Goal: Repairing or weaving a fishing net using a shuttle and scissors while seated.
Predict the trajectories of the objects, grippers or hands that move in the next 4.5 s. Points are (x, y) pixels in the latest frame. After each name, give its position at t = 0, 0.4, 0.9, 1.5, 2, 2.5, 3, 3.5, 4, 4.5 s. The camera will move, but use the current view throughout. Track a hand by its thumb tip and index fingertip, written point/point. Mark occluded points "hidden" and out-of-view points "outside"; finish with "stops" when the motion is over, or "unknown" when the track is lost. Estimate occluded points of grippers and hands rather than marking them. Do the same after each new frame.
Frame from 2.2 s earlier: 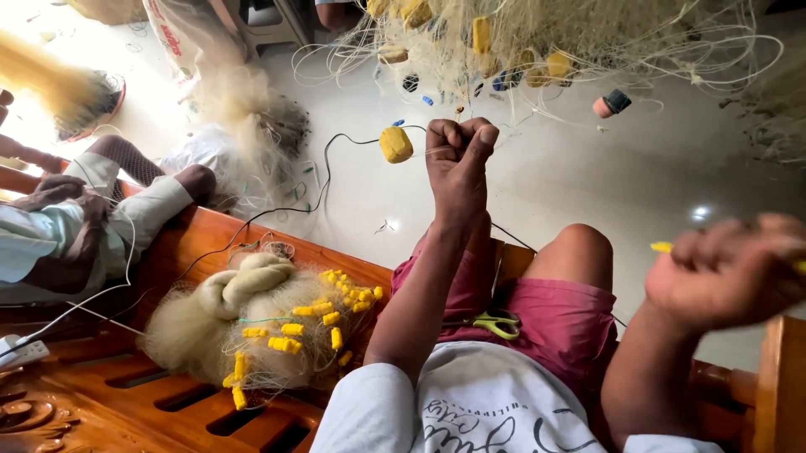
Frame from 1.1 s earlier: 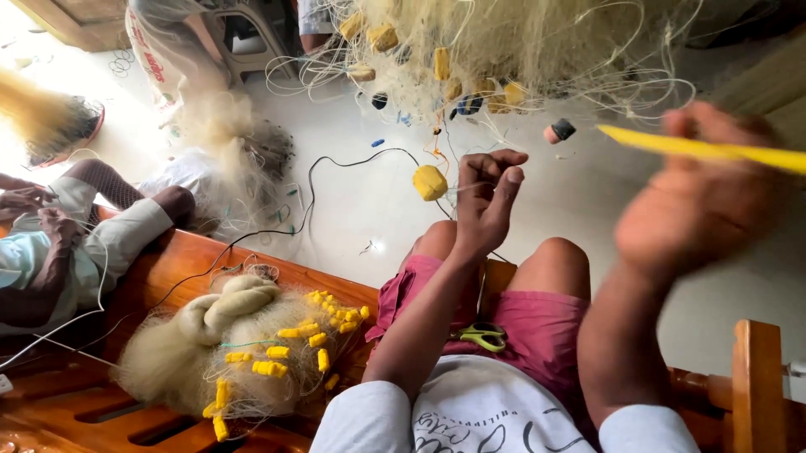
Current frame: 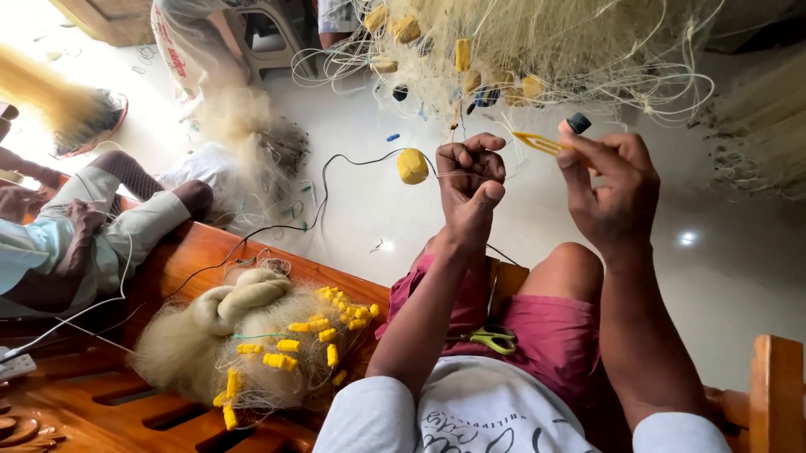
yellow netting shuttle: (549, 146) (584, 135) (617, 238) (509, 330) (585, 365) (513, 346) (702, 394) (637, 386) (661, 99) (547, 100)
large yellow net float: (412, 166) (418, 166) (404, 172) (406, 169) (415, 144) (424, 156) (422, 159) (408, 169) (394, 150) (404, 140)
nylon fishing net with floats: (529, 48) (522, 48) (527, 65) (520, 67) (521, 60) (528, 61) (543, 64) (545, 59) (524, 48) (514, 38)
left hand: (496, 186)/(465, 167) (482, 154)/(479, 160) (475, 168)/(460, 175) (480, 162)/(460, 172) (510, 146)/(475, 147) (514, 149)/(484, 154) (514, 137)/(481, 151) (509, 160)/(465, 162) (471, 115)/(452, 143) (486, 101)/(467, 134)
right hand: (564, 152)/(567, 131) (547, 159)/(559, 112) (608, 249)/(608, 227) (492, 317)/(477, 299) (526, 341)/(516, 324) (491, 337)/(479, 312) (594, 357)/(578, 334) (566, 352)/(542, 340) (664, 114)/(649, 100) (561, 90)/(566, 85)

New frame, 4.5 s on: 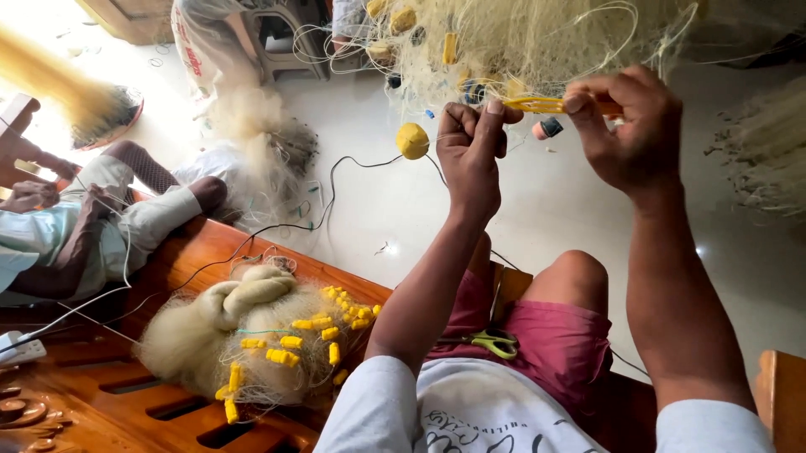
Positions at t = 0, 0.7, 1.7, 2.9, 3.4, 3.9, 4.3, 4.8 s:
yellow netting shuttle: (554, 106) outside (642, 285) (572, 162) (504, 181) (563, 238) (606, 280) (594, 185)
large yellow net float: (412, 141) (436, 158) (418, 159) (421, 165) (444, 168) (441, 156) (426, 158) (416, 152)
nylon fishing net with floats: (523, 44) (525, 59) (532, 66) (537, 67) (534, 64) (519, 53) (517, 56) (530, 52)
left hand: (494, 105)/(474, 137) (533, 143)/(498, 150) (504, 164)/(481, 164) (494, 174)/(481, 174) (515, 185)/(499, 178) (507, 154)/(513, 150) (502, 160)/(492, 163) (482, 144)/(483, 155)
right hand: (568, 96)/(573, 92) outside/(791, 243) (619, 292)/(609, 305) (595, 153)/(607, 144) (526, 189)/(527, 156) (734, 262)/(718, 244) (599, 293)/(592, 273) (628, 181)/(611, 162)

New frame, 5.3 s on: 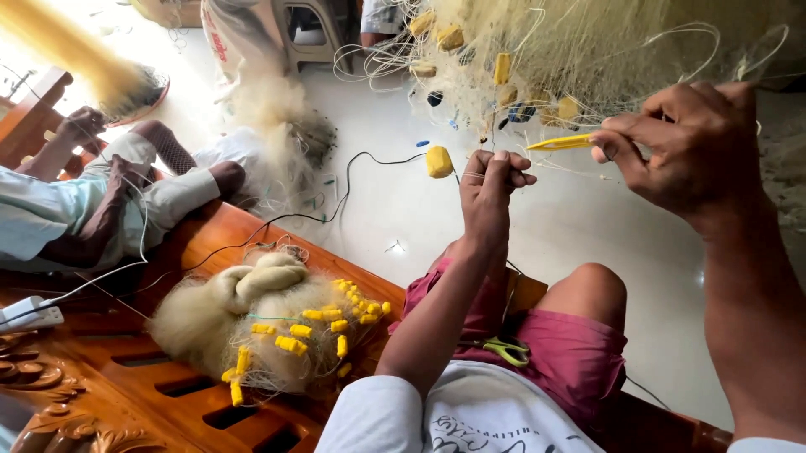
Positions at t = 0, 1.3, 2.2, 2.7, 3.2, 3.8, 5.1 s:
yellow netting shuttle: (569, 142) (720, 96) hidden hidden (646, 110) (554, 153) (554, 345)
large yellow net float: (438, 161) (446, 155) (451, 167) (459, 168) (440, 149) stops
nylon fishing net with floats: (573, 57) (560, 70) (559, 81) (542, 72) (540, 66) (573, 59) (563, 67)
left hand: (501, 155)/(500, 168) (501, 166)/(495, 176) (516, 182)/(511, 194) (557, 177)/(525, 187) (508, 147)/(505, 165) (508, 145)/(507, 166) (525, 152)/(494, 166)
right hand: (596, 132)/(608, 131) (674, 158)/(695, 146) (603, 27)/(631, 82) (629, 81)/(600, 55) (646, 158)/(627, 147) (585, 147)/(593, 143) (543, 348)/(521, 321)

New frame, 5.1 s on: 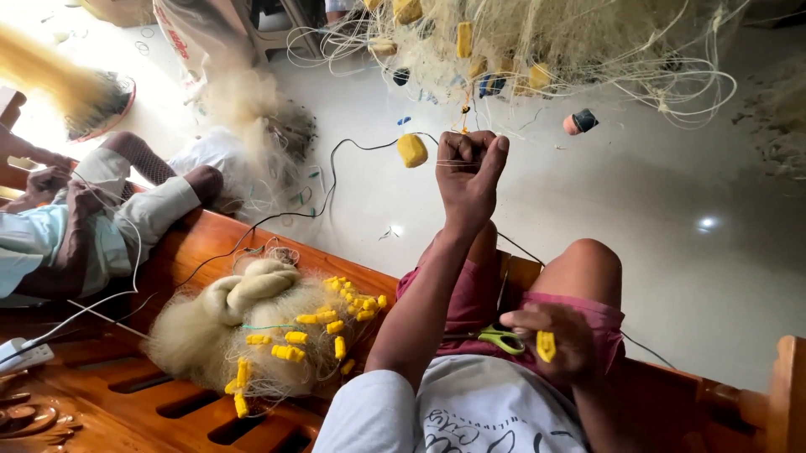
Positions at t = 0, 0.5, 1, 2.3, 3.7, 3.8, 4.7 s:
yellow netting shuttle: (545, 345) (609, 204) (565, 140) (594, 302) (504, 184) (500, 183) (507, 186)
green-handled scissors: (492, 337) (492, 337) (492, 337) (492, 337) (492, 337) (491, 335) (643, 183)
large yellow net float: (412, 150) (416, 141) (430, 151) (456, 152) (438, 155) (440, 154) (440, 165)
nylon fishing net with floats: (531, 44) (530, 41) (538, 34) (559, 47) (543, 31) (543, 36) (557, 31)
left hand: (499, 142)/(467, 159) (470, 134)/(479, 152) (482, 137)/(490, 152) (547, 150)/(521, 161) (494, 156)/(508, 164) (488, 155)/(502, 168) (496, 160)/(513, 172)
right hand: (534, 350)/(510, 321) (646, 202)/(609, 176) (582, 139)/(587, 131) (572, 298)/(570, 293) (519, 342)/(509, 327) (518, 345)/(502, 324) (671, 209)/(670, 162)

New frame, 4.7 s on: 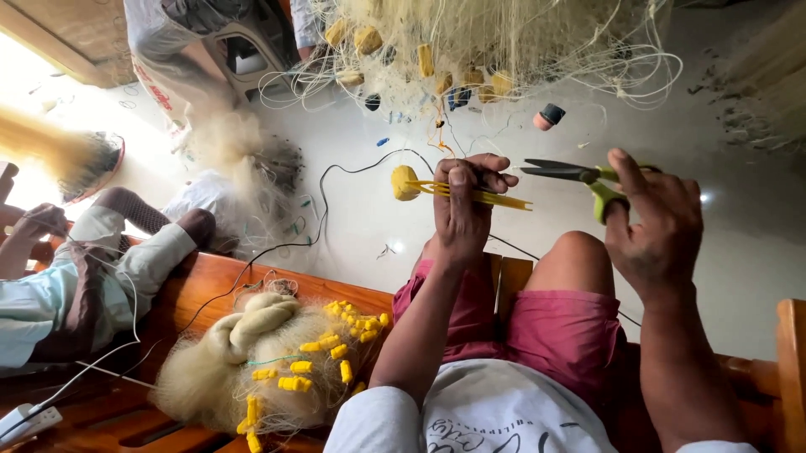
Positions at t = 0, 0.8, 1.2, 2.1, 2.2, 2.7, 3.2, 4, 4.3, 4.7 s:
yellow netting shuttle: (470, 194) (466, 195) (467, 194) (504, 190) (487, 184) (617, 166) (732, 153) outside (783, 167) (595, 184)
green-handled scissors: (592, 175) (577, 170) (600, 203) (510, 354) stops
large yellow net float: (404, 182) (401, 185) (407, 186) (448, 172) (422, 170) (379, 166) (376, 177) (385, 190) (421, 215) (498, 218)
nylon fishing net with floats: (489, 48) (482, 49) (486, 48) (489, 35) (485, 33) (486, 38) (483, 33) (492, 33) (498, 39) (516, 41)
left hand: (455, 171)/(473, 181) (461, 175)/(475, 181) (463, 171)/(479, 179) (506, 166)/(527, 153) (480, 166)/(500, 152) (404, 165)/(430, 164) (391, 175)/(411, 181) (412, 182)/(399, 172) (441, 227)/(423, 196) (525, 227)/(500, 199)
right hand: (630, 195)/(617, 151) (616, 183)/(598, 141) (605, 217)/(611, 182) (525, 192)/(527, 159) (507, 193)/(503, 169) (585, 167)/(572, 160) (724, 124)/(734, 79) outside outside (609, 177)/(533, 176)

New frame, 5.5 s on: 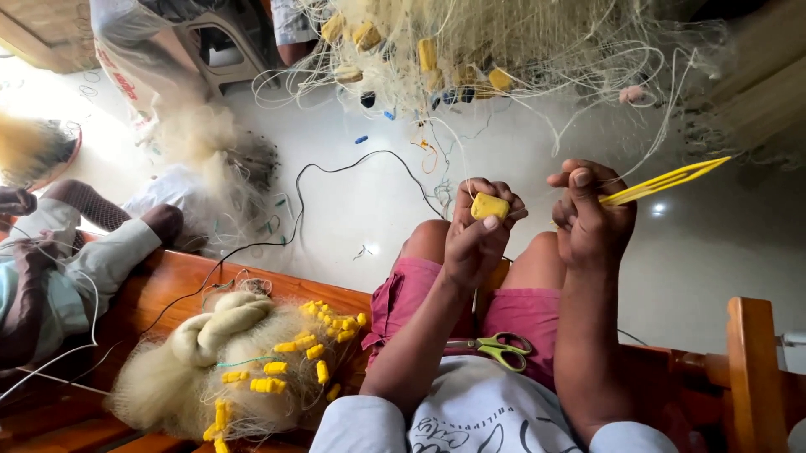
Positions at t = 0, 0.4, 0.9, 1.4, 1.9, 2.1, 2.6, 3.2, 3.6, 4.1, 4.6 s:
yellow netting shuttle: (649, 187) (650, 199) (652, 213) (666, 214) (643, 211) (643, 212) (644, 220) (640, 223) (617, 221) (592, 222) (493, 347)
large yellow net float: (490, 208) (491, 220) (487, 226) (488, 223) (488, 228) (487, 228) (485, 233) (482, 240) (469, 243) (459, 235) (442, 233)
nylon fishing net with floats: (491, 50) (492, 69) (492, 83) (490, 82) (501, 82) (505, 84) (503, 96) (503, 101) (512, 97) (511, 89) (508, 88)
left hand: (496, 218)/(487, 190) (492, 233)/(487, 204) (483, 238)/(482, 209) (482, 238)/(484, 204) (488, 243)/(485, 212) (487, 243)/(482, 212) (482, 248)/(480, 217) (476, 253)/(479, 225) (456, 255)/(469, 228) (456, 248)/(460, 222) (439, 246)/(441, 220)
right hand: (575, 170)/(572, 166) (578, 181)/(573, 175) (578, 194)/(570, 188) (586, 194)/(576, 187) (572, 194)/(563, 187) (573, 194)/(563, 188) (573, 202)/(565, 195) (573, 203)/(563, 198) (552, 208)/(543, 207) (557, 208)/(536, 214) (513, 364)/(500, 335)

